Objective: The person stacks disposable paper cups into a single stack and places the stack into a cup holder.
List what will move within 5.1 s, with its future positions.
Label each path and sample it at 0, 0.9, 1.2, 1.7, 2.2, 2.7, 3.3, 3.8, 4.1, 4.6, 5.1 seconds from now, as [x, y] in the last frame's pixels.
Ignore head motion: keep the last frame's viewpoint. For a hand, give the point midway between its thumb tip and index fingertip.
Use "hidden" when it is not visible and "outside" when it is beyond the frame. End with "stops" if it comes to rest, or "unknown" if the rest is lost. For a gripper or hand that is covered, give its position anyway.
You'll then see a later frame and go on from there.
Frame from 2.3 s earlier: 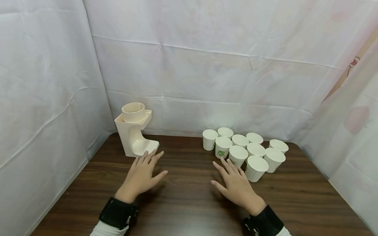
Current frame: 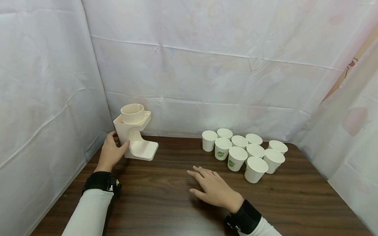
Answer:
cream plastic cup holder: [133, 131] [133, 131] [133, 132] [134, 133] [136, 135] [140, 138] [144, 140] [149, 143] [152, 145] stops
left hand: [118, 136] [120, 134] [120, 134] [120, 135] [122, 137] [127, 139] [132, 143] [137, 147] [141, 149] [141, 150] [139, 153]
right hand: [188, 182] [184, 186] [187, 185] [195, 185] [202, 186] [210, 186] [220, 186] [223, 186] [223, 186] [224, 186] [228, 180]

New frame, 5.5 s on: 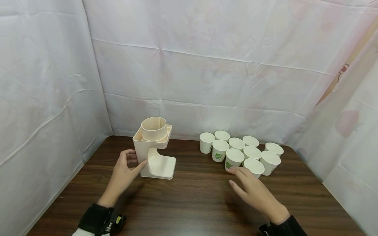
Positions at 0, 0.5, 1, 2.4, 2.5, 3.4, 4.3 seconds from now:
white paper cup with green logo: [253, 168] [253, 168] [250, 172] [250, 172] [250, 172] [246, 177] [227, 180]
left hand: [138, 156] [145, 163] [157, 168] [177, 173] [178, 173] [188, 172] [202, 173]
right hand: [229, 178] [239, 170] [246, 166] [246, 164] [246, 165] [240, 169] [220, 173]

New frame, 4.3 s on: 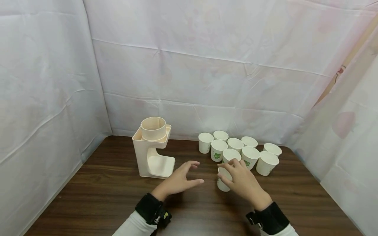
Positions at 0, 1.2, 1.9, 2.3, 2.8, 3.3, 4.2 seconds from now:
white paper cup with green logo: [225, 180] [206, 185] stops
left hand: [201, 173] [209, 183] stops
right hand: [218, 173] [200, 180] [200, 178] [204, 172] [219, 159] [225, 154] [223, 155]

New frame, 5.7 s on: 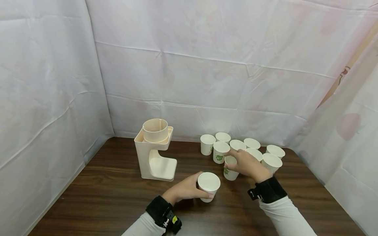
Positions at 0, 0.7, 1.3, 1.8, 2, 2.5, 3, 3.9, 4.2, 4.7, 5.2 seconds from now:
white paper cup with green logo: [231, 168] [232, 167] [233, 166] [229, 165] [227, 166] [220, 170] [213, 176] [208, 183] stops
right hand: [225, 162] [225, 159] [226, 157] [222, 157] [220, 158] [212, 165] [205, 172] [201, 182] [201, 184] stops

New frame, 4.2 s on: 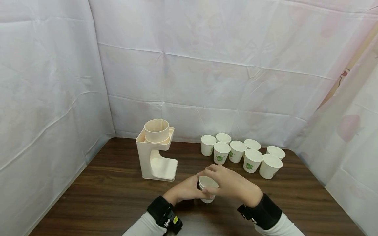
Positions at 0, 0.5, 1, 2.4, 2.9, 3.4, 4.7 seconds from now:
right hand: [201, 184] [201, 186] [200, 185] [217, 154] [217, 149] [217, 147] [215, 149]

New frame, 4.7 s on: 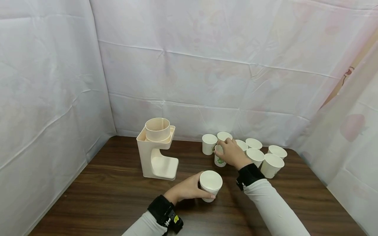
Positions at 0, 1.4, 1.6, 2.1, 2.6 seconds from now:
white paper cup with green logo: [220, 156] [225, 165] [226, 166] [228, 164] [227, 162]
right hand: [216, 149] [218, 160] [219, 160] [221, 157] [220, 155]

